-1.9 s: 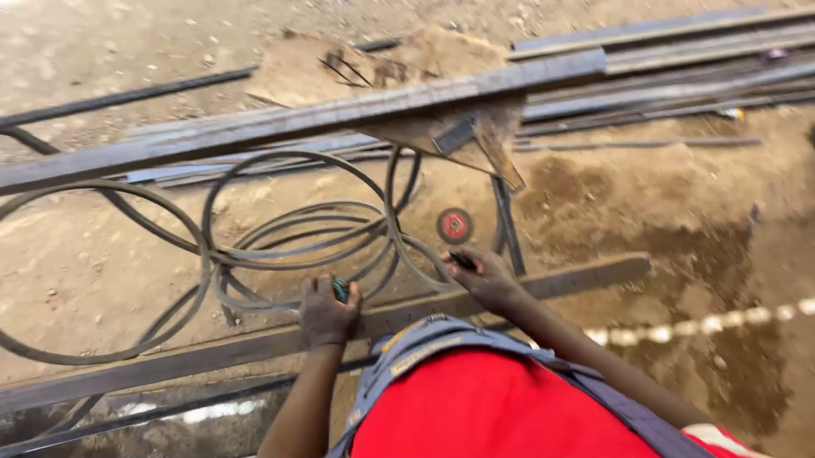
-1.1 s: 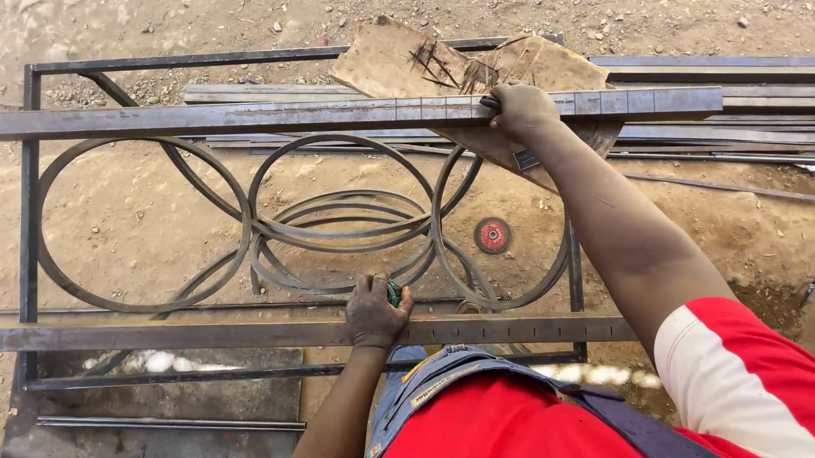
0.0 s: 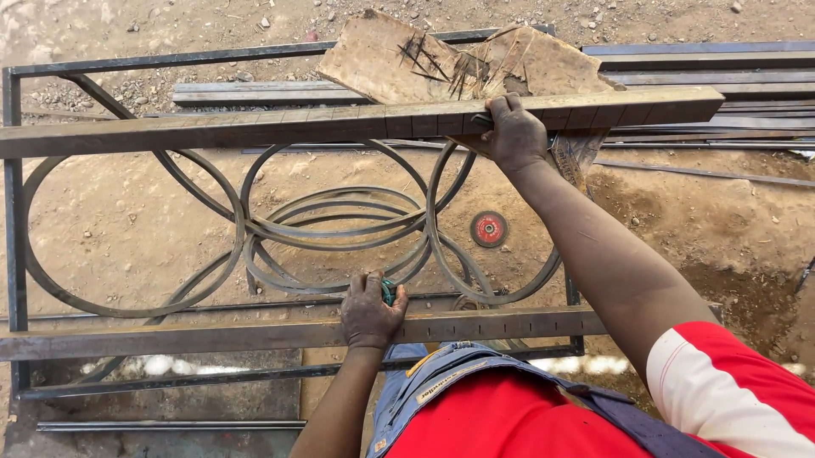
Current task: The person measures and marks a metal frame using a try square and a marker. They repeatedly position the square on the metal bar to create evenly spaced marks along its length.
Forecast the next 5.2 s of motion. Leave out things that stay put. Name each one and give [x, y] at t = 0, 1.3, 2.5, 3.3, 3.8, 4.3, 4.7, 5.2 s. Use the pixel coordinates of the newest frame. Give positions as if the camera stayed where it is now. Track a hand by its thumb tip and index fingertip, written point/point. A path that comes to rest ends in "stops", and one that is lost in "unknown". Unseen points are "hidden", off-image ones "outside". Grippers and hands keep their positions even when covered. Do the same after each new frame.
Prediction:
long marked square steel tube: [357, 122] [364, 122] [362, 132] [333, 225] [373, 236] [365, 225] [362, 204] [362, 204]
teal tape measure: [388, 290] [388, 290] [303, 221] [288, 257] [306, 277] [311, 286] [452, 333] [391, 345]
black and white marker: [484, 121] [479, 120] [476, 120] [522, 214] [518, 237] [554, 279] [482, 323] [419, 329]
left hand: [399, 291]/[383, 273] [399, 289]/[381, 272] [291, 206]/[295, 200] [269, 226]/[278, 221] [293, 238]/[304, 249] [304, 253]/[306, 263] [478, 339]/[478, 312] [481, 352]/[479, 344]
right hand: [489, 137]/[492, 108] [483, 134]/[495, 107] [478, 148]/[486, 115] [520, 212]/[526, 197] [513, 248]/[524, 221] [541, 291]/[547, 277] [492, 326]/[482, 339] [480, 342]/[477, 356]

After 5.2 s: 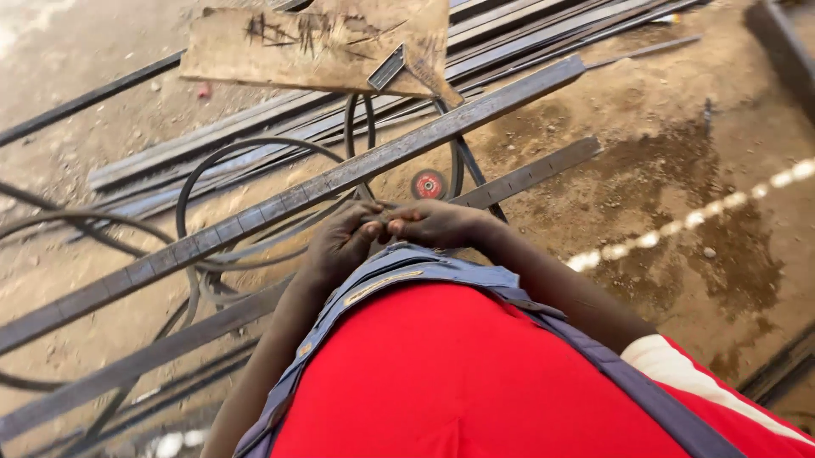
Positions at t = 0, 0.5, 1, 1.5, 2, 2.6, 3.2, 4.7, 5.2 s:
teal tape measure: [322, 270] [283, 307] [225, 330] [333, 295] [366, 294] [364, 277] hidden [316, 51] [316, 51]
black and white marker: [341, 244] [294, 273] [351, 274] [384, 232] [403, 226] [425, 225] [527, 324] [427, 260] [396, 232]
try square with yellow blade: [410, 69] [410, 69] [410, 69] [410, 69] [410, 69] [410, 69] [410, 69] [333, 184] [339, 181]
left hand: [382, 225]/[384, 225] [280, 267]/[296, 268] [212, 290]/[242, 290] [331, 248]/[350, 255] [362, 251]/[373, 250] [368, 243]/[371, 242] [316, 57]/[340, 26] [308, 184]/[306, 163] [316, 176]/[308, 156]
right hand: [385, 223]/[392, 240] [282, 282]/[311, 271] [343, 244]/[339, 252] [392, 220]/[384, 216] [415, 211]/[406, 211] [445, 200]/[429, 217] [553, 309]/[536, 312] [425, 247]/[425, 227] [383, 241]/[384, 211]

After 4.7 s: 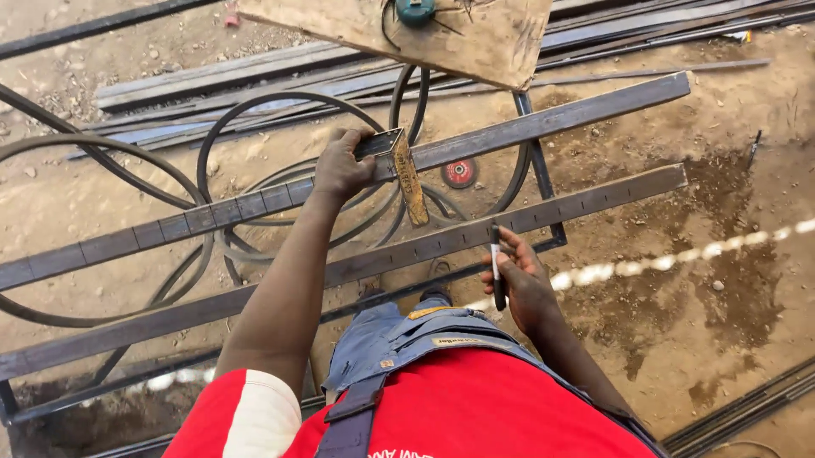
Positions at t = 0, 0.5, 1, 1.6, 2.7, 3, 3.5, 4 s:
black and white marker: [497, 267] [472, 234] [419, 178] [414, 180] [501, 215] [496, 215] [480, 181] [439, 146]
try square with yellow blade: [400, 163] [405, 159] [367, 166] [369, 164] [411, 158] stops
left hand: [372, 158]/[373, 134] [382, 151]/[378, 127] [347, 160]/[340, 137] [347, 163]/[340, 140] [386, 147]/[379, 130] [390, 143]/[374, 134] stops
right hand: [500, 255]/[498, 231] [458, 242]/[460, 207] [408, 177]/[410, 163] [404, 182]/[406, 171] [487, 212]/[488, 201] [482, 213]/[481, 201] [469, 176]/[474, 175] [436, 152]/[435, 135]

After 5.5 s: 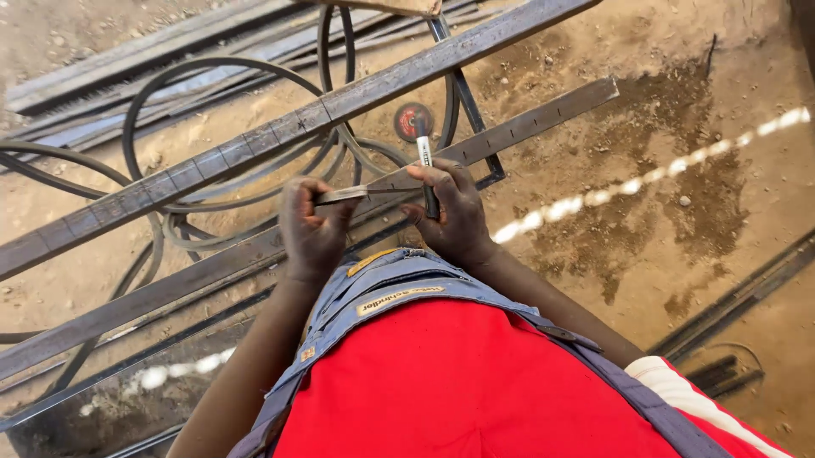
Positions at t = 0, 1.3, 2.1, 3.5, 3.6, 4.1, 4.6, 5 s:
long marked square steel tube: [290, 129] [306, 120] [319, 123] [304, 128] [304, 128] [304, 126] stops
black and white marker: [425, 165] [567, 195] [576, 61] [504, 84] [494, 86] [464, 100] [461, 105] [444, 111]
try square with yellow blade: [339, 196] [536, 191] [590, 57] [509, 77] [499, 81] [465, 95] [460, 96] [444, 103]
left hand: [357, 198]/[329, 192] [255, 164]/[237, 125] [240, 156]/[230, 131] [259, 173]/[236, 137] [256, 172]/[235, 136] [260, 170]/[237, 136] [269, 169]/[242, 125] [321, 177]/[297, 129]
right hand: [402, 203]/[413, 167] [533, 213]/[557, 188] [591, 66]/[587, 53] [511, 88]/[504, 76] [502, 91]/[495, 79] [469, 106]/[463, 92] [465, 108]/[458, 94] [448, 116]/[441, 101]

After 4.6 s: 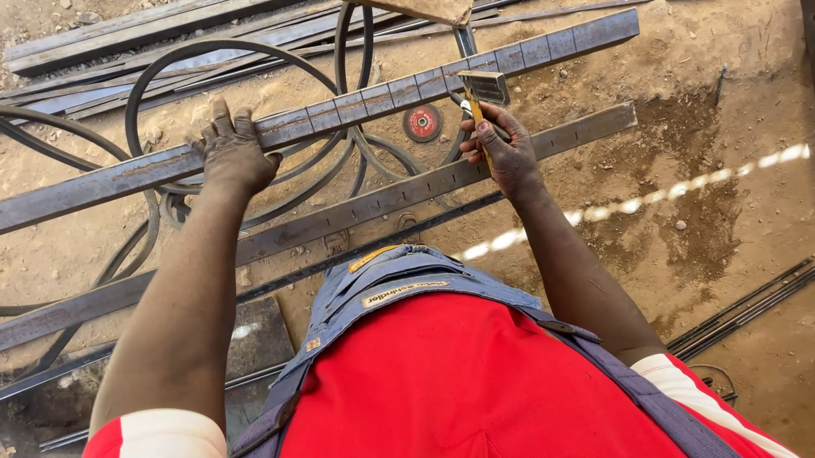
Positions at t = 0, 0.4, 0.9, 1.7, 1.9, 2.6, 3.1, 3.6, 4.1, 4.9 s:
long marked square steel tube: [316, 118] [311, 117] [299, 122] [298, 125] [301, 125] [312, 140] [309, 140] [306, 130] [297, 124] [284, 153]
black and white marker: [479, 116] [460, 121] [430, 124] [399, 136] [401, 134] [394, 155] [390, 159] [387, 158] [394, 181] [393, 202]
try square with yellow blade: [479, 107] [462, 113] [425, 112] [393, 121] [396, 123] [394, 145] [388, 148] [388, 150] [398, 173] [400, 201]
left hand: [275, 161]/[251, 114] [328, 175]/[307, 123] [328, 181]/[310, 125] [304, 143]/[283, 87] [290, 135]/[289, 125] [299, 152]/[299, 144] [299, 154]/[297, 143] [283, 145]/[292, 119] [303, 137]/[293, 117] [254, 185]/[237, 168]
right hand: [483, 120]/[476, 104] [465, 127]/[459, 111] [431, 130]/[427, 113] [400, 145]/[393, 129] [403, 145]/[397, 128] [400, 164]/[393, 146] [395, 167]/[388, 151] [391, 168]/[386, 152] [400, 191]/[390, 173] [401, 215]/[397, 193]

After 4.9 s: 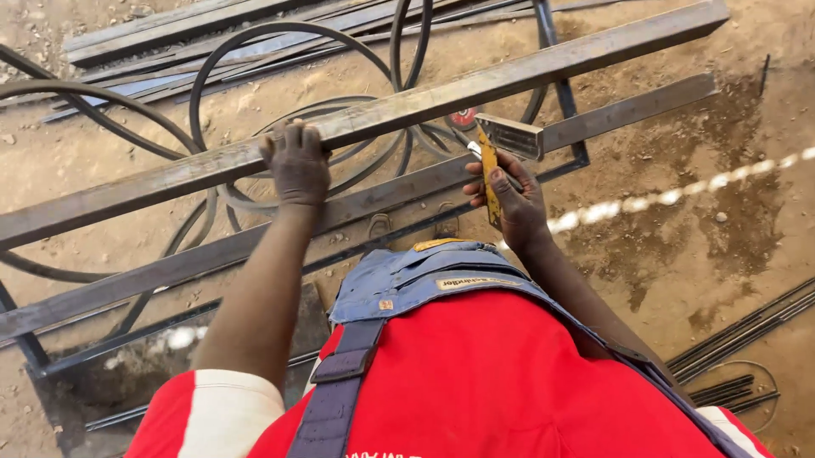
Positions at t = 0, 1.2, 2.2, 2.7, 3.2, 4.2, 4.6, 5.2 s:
long marked square steel tube: [357, 123] [324, 126] [323, 127] [323, 136] [332, 135] [357, 121] [349, 129] [340, 146]
black and white marker: [486, 159] [441, 181] [442, 144] [432, 138] [459, 138] [513, 163] [499, 161] [475, 157]
try square with yellow blade: [494, 158] [448, 175] [450, 141] [437, 131] [468, 134] [518, 158] [504, 155] [486, 155]
left hand: [325, 156]/[313, 137] [324, 145]/[321, 112] [321, 145]/[315, 109] [323, 159]/[314, 124] [330, 161]/[316, 127] [308, 155]/[299, 135] [316, 162]/[315, 121] [316, 172]/[309, 140]
right hand: [497, 170]/[488, 151] [446, 186]/[445, 170] [448, 148]/[443, 135] [436, 139]/[433, 127] [468, 144]/[464, 132] [522, 166]/[513, 151] [506, 162]/[496, 149] [488, 165]/[481, 152]

